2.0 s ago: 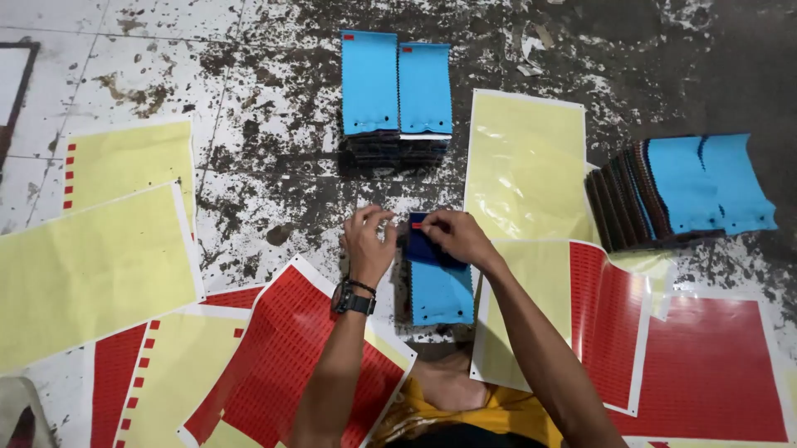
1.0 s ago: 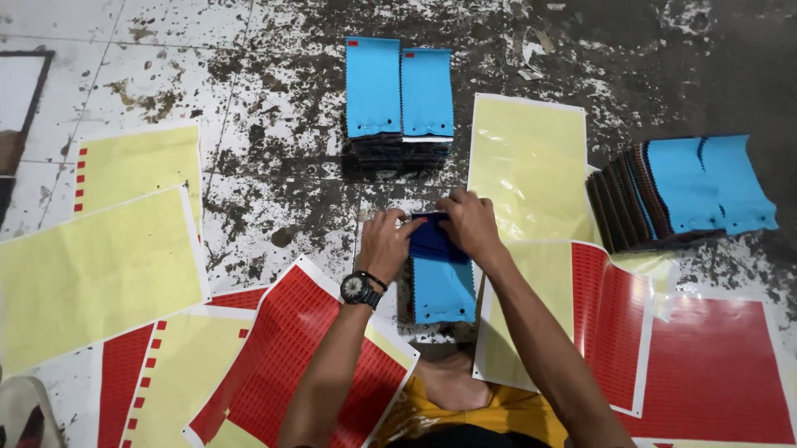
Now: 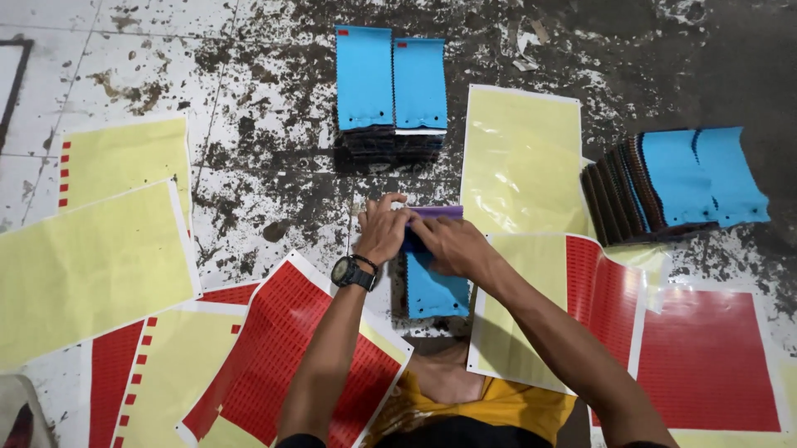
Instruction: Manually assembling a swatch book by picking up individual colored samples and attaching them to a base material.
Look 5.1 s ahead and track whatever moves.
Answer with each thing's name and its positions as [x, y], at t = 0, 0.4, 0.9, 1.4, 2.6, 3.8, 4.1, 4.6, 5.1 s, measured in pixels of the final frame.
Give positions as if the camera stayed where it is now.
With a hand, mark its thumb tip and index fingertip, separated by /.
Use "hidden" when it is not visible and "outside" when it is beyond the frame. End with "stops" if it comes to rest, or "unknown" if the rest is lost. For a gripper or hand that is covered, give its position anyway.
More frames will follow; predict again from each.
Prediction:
half-used red sticker sheet with yellow backing: [559, 316] [559, 316] [559, 316] [559, 316] [559, 311] [571, 314] stops
small red label sticker: hidden hidden hidden hidden hidden [568, 345] [572, 350] [557, 322] [551, 315]
small red label sticker: hidden hidden hidden hidden hidden [554, 321] [571, 320] [552, 302] [544, 290]
small red label sticker: hidden hidden hidden hidden hidden [550, 310] [562, 305] [547, 296] [533, 287]
left hand: [405, 211]/[415, 223] [403, 202]/[415, 222] [409, 204]/[413, 222] [464, 241]/[469, 239] [560, 354]/[555, 351] [553, 348]/[547, 308] [569, 346]/[557, 302] [556, 343]/[550, 300] [554, 333]/[542, 293]
right hand: [437, 257]/[414, 217] [435, 256]/[427, 240] [432, 313]/[423, 299] [472, 321]/[476, 300] [557, 357]/[569, 355] [563, 349]/[567, 352] [579, 352]/[578, 350] [565, 341]/[568, 344] [565, 335]/[573, 342]

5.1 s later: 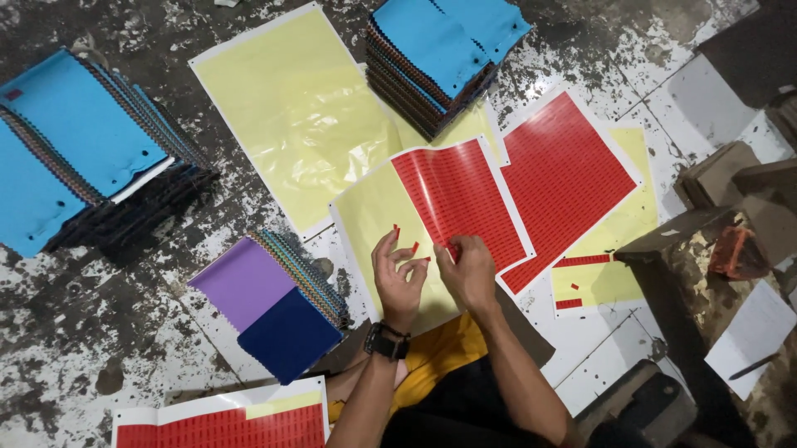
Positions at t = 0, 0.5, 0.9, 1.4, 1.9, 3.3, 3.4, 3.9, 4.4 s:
fabric swatch book: [270, 305] [270, 305] [270, 305] [270, 305] [270, 305] [289, 293] [287, 293] [288, 287] [287, 284]
small red label sticker: [427, 259] [414, 259] [402, 271] [402, 257] [392, 265] [215, 265] [212, 267] hidden hidden
small red label sticker: [415, 246] [402, 246] [396, 259] [394, 243] [384, 251] hidden hidden hidden hidden
small red label sticker: [396, 228] [380, 231] [376, 240] [378, 235] [378, 244] hidden hidden hidden hidden
small red label sticker: [385, 233] [370, 233] [365, 243] [361, 238] hidden hidden hidden hidden hidden
small red label sticker: hidden hidden [396, 300] [381, 290] [384, 317] hidden hidden hidden hidden
left hand: [427, 260]/[396, 231] [380, 248]/[368, 232] [372, 258]/[365, 240] [359, 251]/[361, 235] [370, 262]/[385, 259] [204, 308]/[207, 297] [206, 299]/[207, 285] [212, 286]/[208, 266] [197, 298]/[177, 274]
right hand: [439, 252]/[451, 248] [421, 277]/[423, 278] [438, 247]/[450, 245] [417, 274]/[422, 268] [400, 278]/[403, 264] [229, 268]/[228, 265] [229, 268]/[229, 264] [234, 256]/[216, 239] [227, 261]/[238, 253]

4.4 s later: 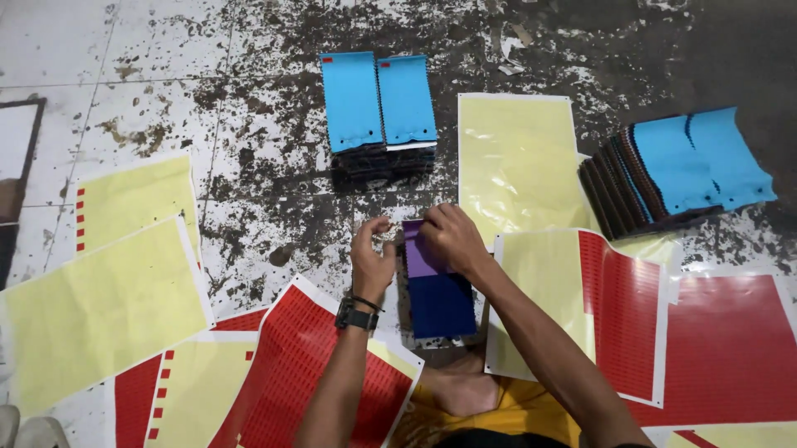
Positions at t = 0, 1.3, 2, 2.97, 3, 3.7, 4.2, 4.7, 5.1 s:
left hand: [384, 245]/[387, 220] [396, 237]/[407, 227] [379, 243]/[378, 212] [392, 246]/[403, 219] [392, 246]/[404, 220] [392, 238]/[404, 233] [395, 242]/[406, 233] [383, 238]/[388, 218] [393, 240]/[396, 224]
right hand: [418, 232]/[427, 232] [420, 231]/[421, 232] [429, 256]/[428, 245] [417, 246]/[418, 242] [417, 245]/[418, 241] [417, 237]/[420, 238] [426, 227]/[426, 223] [425, 263]/[420, 251] [421, 249]/[419, 248]

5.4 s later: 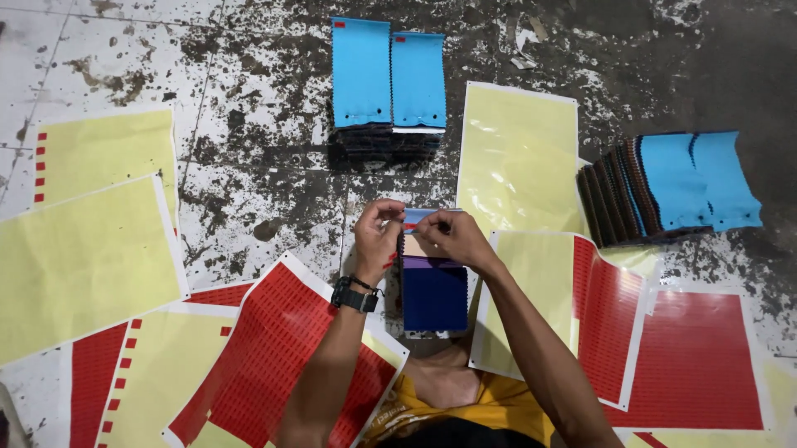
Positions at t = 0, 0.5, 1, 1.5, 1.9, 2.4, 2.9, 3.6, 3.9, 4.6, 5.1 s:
small red label sticker: [387, 264] hidden hidden hidden [377, 253] [403, 245] hidden hidden hidden [410, 239] [412, 212]
small red label sticker: [392, 256] hidden hidden hidden [381, 244] [409, 237] [415, 213] [415, 211] hidden hidden hidden
left hand: [396, 223]/[403, 207] [401, 223]/[408, 207] [393, 223]/[407, 221] [393, 224]/[409, 216] [383, 216]/[393, 202] [413, 202]/[419, 195] [392, 222]/[400, 216] [395, 225]/[414, 214] [381, 223]/[395, 212] [401, 195]/[409, 184] [388, 221]/[400, 219]
right hand: [424, 233]/[422, 231] [422, 229]/[420, 229] [420, 222]/[422, 224] [432, 215]/[428, 206] [429, 243]/[434, 232] [420, 241]/[417, 238] [422, 218]/[421, 219] [431, 216]/[426, 200] [428, 215]/[433, 218] [422, 244]/[419, 241] [420, 223]/[418, 220]

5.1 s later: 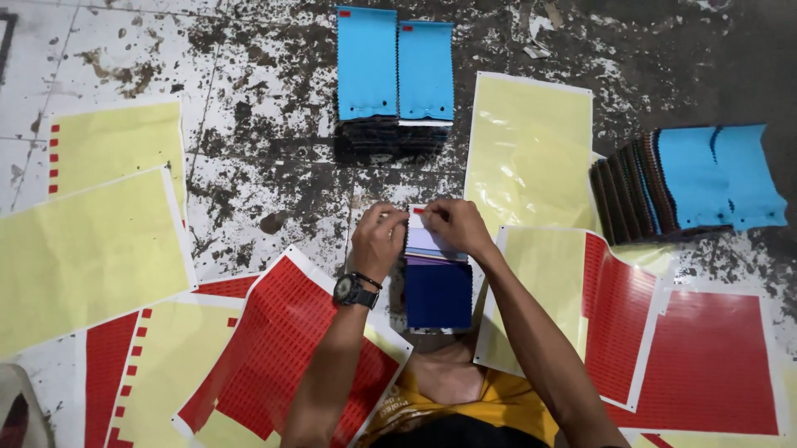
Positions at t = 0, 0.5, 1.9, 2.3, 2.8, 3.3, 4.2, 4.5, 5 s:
fabric swatch book: [438, 265] [438, 266] [439, 268] [437, 266] [433, 262] [439, 263] [421, 261] stops
half-used red sticker sheet with yellow backing: [570, 312] [570, 312] [570, 312] [570, 312] [570, 312] [588, 308] [551, 313] stops
small red label sticker: hidden hidden hidden hidden hidden hidden [552, 322] [558, 324] [556, 307]
left hand: [394, 219]/[406, 217] [399, 218]/[413, 216] [406, 213]/[408, 227] [407, 207]/[417, 225] [411, 217]/[415, 221] [474, 243]/[481, 230] [542, 334]/[550, 318] [558, 325]/[556, 320] [550, 324]/[549, 306]
right hand: [426, 221]/[424, 218] [438, 219]/[439, 194] [438, 236]/[428, 207] [443, 251]/[434, 233] [434, 336]/[430, 304] [508, 289]/[519, 266] [546, 324]/[557, 326] [549, 342]/[557, 326] [549, 326]/[554, 328]

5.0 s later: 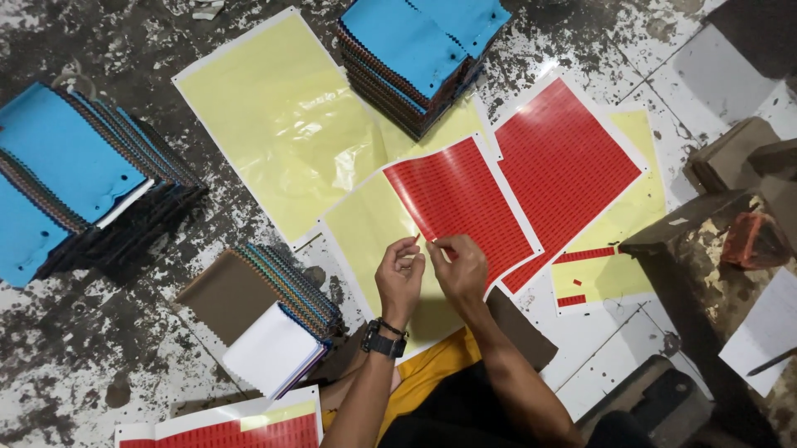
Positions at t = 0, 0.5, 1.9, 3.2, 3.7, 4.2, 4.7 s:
small red label sticker: [417, 236] [394, 224] [393, 221] [352, 217] [354, 222] [342, 226] hidden
small red label sticker: hidden [413, 241] [406, 243] [367, 218] [367, 225] [357, 226] hidden
small red label sticker: hidden hidden [427, 231] [386, 233] [386, 237] [373, 232] hidden
small red label sticker: hidden hidden hidden hidden [393, 249] [382, 244] [311, 293]
left hand: [421, 256]/[412, 240] [413, 250]/[389, 227] [411, 255]/[391, 225] [351, 237]/[352, 220] [353, 240]/[355, 225] [332, 243]/[341, 230] [274, 298]/[311, 289]
right hand: [431, 248]/[436, 247] [425, 245]/[436, 242] [428, 241]/[432, 237] [378, 277]/[390, 246] [425, 226]/[431, 224] [372, 289]/[390, 254] [335, 293]/[328, 290]

